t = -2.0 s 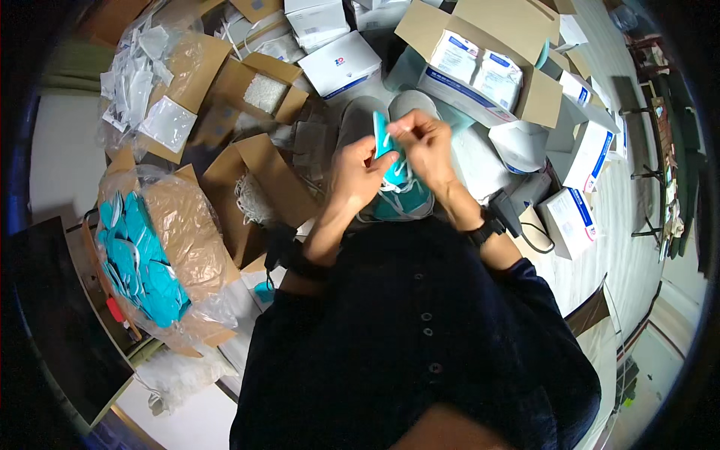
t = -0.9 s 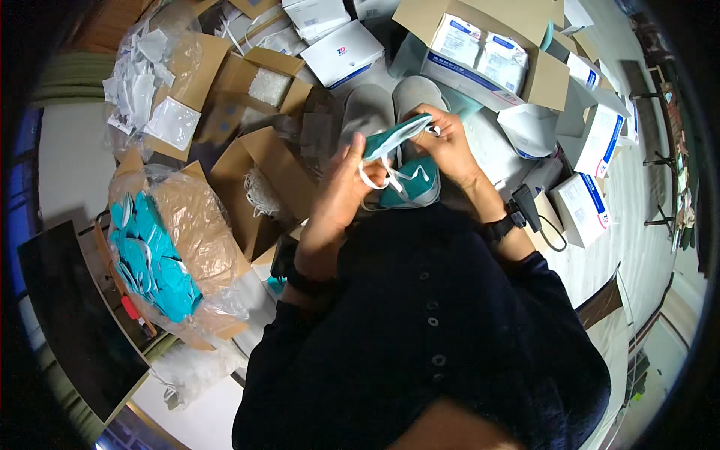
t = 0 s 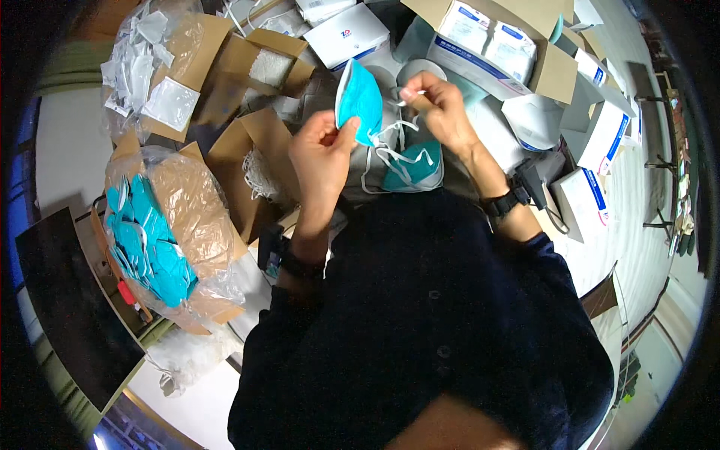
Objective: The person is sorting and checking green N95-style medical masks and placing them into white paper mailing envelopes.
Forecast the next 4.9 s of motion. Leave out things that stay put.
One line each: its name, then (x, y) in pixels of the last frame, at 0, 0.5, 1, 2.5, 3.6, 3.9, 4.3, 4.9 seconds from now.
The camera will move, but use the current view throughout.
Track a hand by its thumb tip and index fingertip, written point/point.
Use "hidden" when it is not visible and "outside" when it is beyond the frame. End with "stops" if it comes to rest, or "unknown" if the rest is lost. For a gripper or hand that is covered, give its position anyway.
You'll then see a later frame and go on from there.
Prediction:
teal folded mask: (359, 103) (355, 97) (308, 117) (350, 227) stops
teal folded mask: (413, 166) (413, 166) (413, 166) (402, 170) (379, 150) (381, 172) (381, 193) (368, 202)
bunch of white elastic straps: hidden (400, 121) (387, 102) (375, 127) (375, 118) (371, 130) (375, 125) (360, 129)
left hand: (357, 121)/(351, 118) (357, 119)/(350, 117) (316, 142)/(310, 145) (398, 163)/(384, 175) (378, 168)/(368, 172) (361, 189)/(361, 188) (375, 189)/(369, 177) (346, 207)/(347, 198)
right hand: (402, 96)/(405, 98) (391, 108)/(394, 111) (389, 83)/(397, 84) (396, 130)/(403, 135) (397, 151)/(394, 149) (428, 129)/(404, 116) (386, 181)/(379, 180) (392, 164)/(366, 143)

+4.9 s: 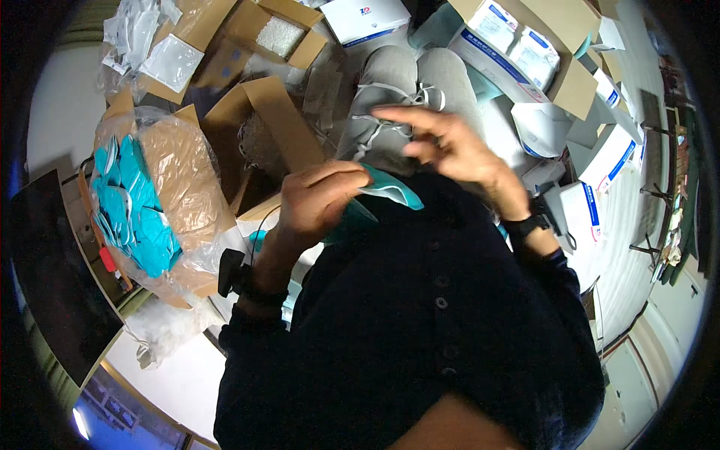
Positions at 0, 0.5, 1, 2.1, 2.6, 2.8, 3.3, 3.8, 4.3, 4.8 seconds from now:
teal folded mask: (351, 223) (351, 223) (345, 181) (246, 214) (99, 230) hidden hidden hidden hidden hidden
teal folded mask: (385, 188) (312, 159) (340, 152) (249, 206) (106, 217) hidden hidden hidden hidden hidden
bunch of white mask packets: (534, 58) (534, 58) (534, 58) (534, 58) (534, 58) (534, 58) (534, 58) (541, 53) (466, 9) (377, 118)
left hand: (360, 190)/(361, 180) (270, 134)/(288, 145) (300, 148)/(332, 149) (254, 211)/(257, 210) (106, 243)/(112, 228) (212, 103)/(219, 99) (426, 96)/(422, 68) (420, 81)/(418, 65) (469, 30)/(462, 31) (374, 100)/(382, 102)
right hand: (409, 151)/(386, 125) (401, 193)/(404, 186) (418, 134)/(410, 103) (307, 122)/(315, 132) (402, 106)/(399, 110) (413, 105)/(409, 110) (519, 50)/(541, 61) (526, 62)/(540, 63) (453, 69)/(473, 27) (468, 75)/(459, 70)

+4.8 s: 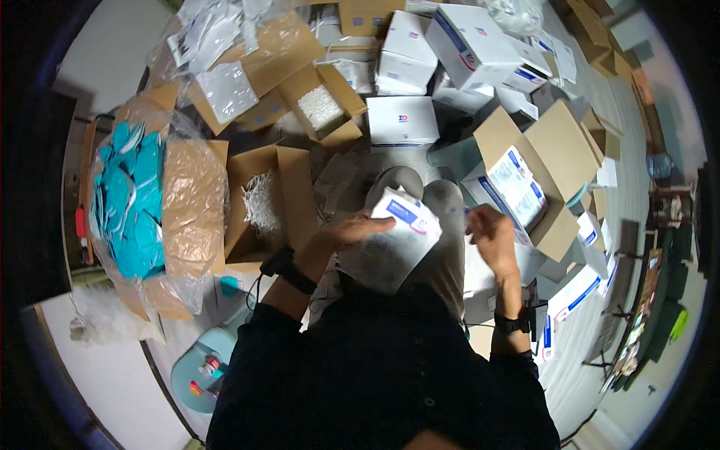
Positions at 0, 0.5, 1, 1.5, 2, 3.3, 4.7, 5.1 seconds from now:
bunch of white mask packets: (390, 238) (388, 243) (394, 246) (413, 252) (428, 265) (417, 255) (411, 264) (419, 227)
teal mask with white straps: hidden hidden hidden hidden hidden hidden (427, 235) (421, 190)
left hand: (393, 222)/(396, 222) (406, 234)/(411, 199) (403, 227)/(399, 214) (424, 232)/(426, 222) (451, 246)/(444, 246) (428, 216)/(426, 212) (437, 229)/(432, 219) (420, 179)/(416, 175)
right hand: (474, 224)/(468, 218) (363, 188)/(354, 184) (330, 112)/(326, 104) (444, 212)/(441, 216) (447, 231)/(451, 238) (438, 214)/(443, 218) (470, 211)/(461, 226) (485, 249)/(475, 222)

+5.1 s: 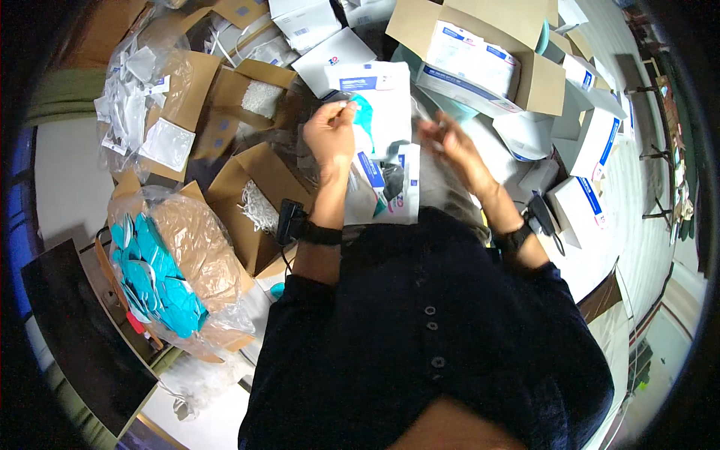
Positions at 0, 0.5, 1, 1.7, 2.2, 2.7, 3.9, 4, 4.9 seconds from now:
bunch of white mask packets: (377, 152) (378, 122) (392, 140) (381, 135) (331, 95) (255, 86) hidden hidden hidden
single white mask packet: (361, 100) (361, 100) (361, 100) (361, 100) (361, 100) (361, 100) (361, 100) (361, 100) (352, 115)
teal mask with white straps: (361, 116) (348, 109) (263, 144) (319, 177) (310, 210) (298, 147) (280, 102) (279, 100) (290, 93)
teal mask with white straps: hidden (404, 115) (407, 128) (337, 125) (310, 203) (297, 140) (282, 101) (281, 99) (292, 92)
teal mask with white straps: (360, 99) (360, 99) (360, 99) (360, 99) (360, 99) (360, 99) (360, 99) (360, 99) (352, 113)
left hand: (352, 107)/(347, 106) (337, 100)/(335, 97) (228, 135)/(236, 131) (301, 132)/(298, 128) (304, 143)/(304, 124) (272, 109)/(276, 106) (252, 89)/(269, 83) (252, 89)/(269, 83) (273, 77)/(287, 79)
right hand: (450, 138)/(438, 116) (415, 140)/(411, 136) (433, 147)/(431, 146) (418, 130)/(413, 118) (350, 76)/(345, 73) (272, 79)/(274, 68) (382, 116)/(399, 98) (384, 118)/(399, 100) (371, 132)/(382, 131)

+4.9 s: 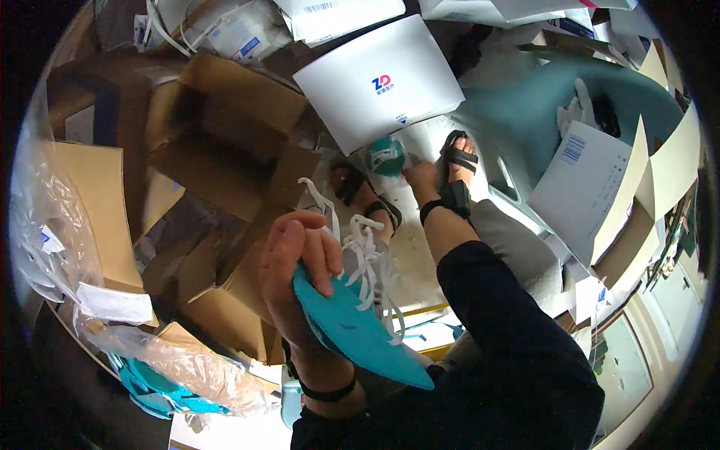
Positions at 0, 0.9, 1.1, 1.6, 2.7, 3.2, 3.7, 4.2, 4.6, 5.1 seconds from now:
single white mask packet: (386, 157) (507, 346) outside outside (483, 421) (494, 404) (489, 389) (486, 368) (464, 412) (440, 394)
teal mask with white straps: (358, 332) outside outside outside outside outside outside outside outside outside
teal mask with white straps: (362, 327) outside outside outside (440, 441) outside (432, 424) outside (324, 437) (324, 432)
teal mask with white straps: (386, 156) (517, 343) outside hidden hidden (484, 409) (435, 422) outside (302, 426) (315, 426)
left hand: (283, 228)/(317, 220) (316, 442)/(322, 427) outside/(381, 449) outside (479, 407)/(467, 412) outside (458, 406)/(462, 396) outside (263, 436)/(275, 431) (276, 419)/(288, 412)
right hand: (401, 169)/(414, 167) (548, 341)/(541, 345) (536, 449)/outside (519, 443)/outside (489, 417)/(495, 413) (549, 290)/(547, 296) (534, 343)/(523, 339) (541, 341)/(537, 333) (475, 418)/(499, 371) (441, 376)/(413, 377)

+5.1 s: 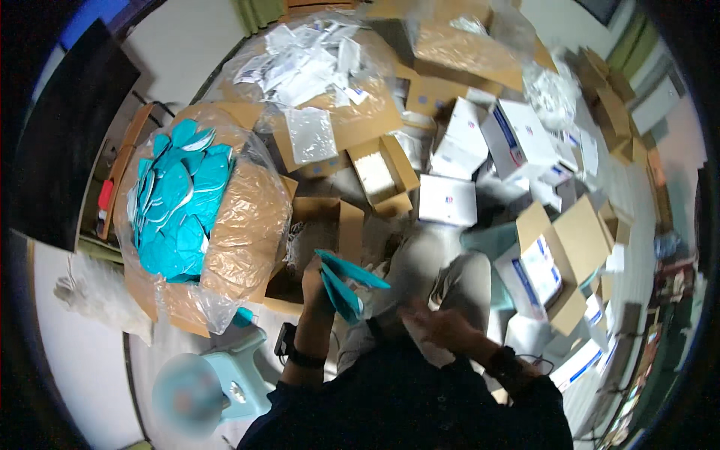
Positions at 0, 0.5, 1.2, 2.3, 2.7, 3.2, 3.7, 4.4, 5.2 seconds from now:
single white mask packet: (428, 337) (421, 173) hidden hidden hidden hidden hidden hidden hidden
teal mask with white straps: (340, 295) (292, 296) (405, 268) (465, 328) stops
teal mask with white straps: (343, 291) (299, 293) (409, 264) (488, 294) (483, 337) stops
teal mask with white straps: (353, 271) (308, 279) (419, 252) (523, 301) (534, 292) (523, 284) (536, 288) (491, 311) (498, 336)
left hand: (321, 255)/(333, 259) (275, 266)/(289, 267) (380, 226)/(392, 231) (460, 279)/(456, 279) (493, 304)/(496, 280) (503, 311)/(499, 303) (482, 310)/(487, 306) (479, 299)/(475, 315) (457, 335)/(447, 353)
right hand: (427, 335)/(414, 312) (423, 144)/(427, 163) (470, 249)/(440, 231) (538, 302)/(533, 300) (550, 295)/(545, 292) (540, 281)/(534, 279) (539, 280)/(534, 281) (484, 313)/(477, 308) (531, 297)/(531, 302)

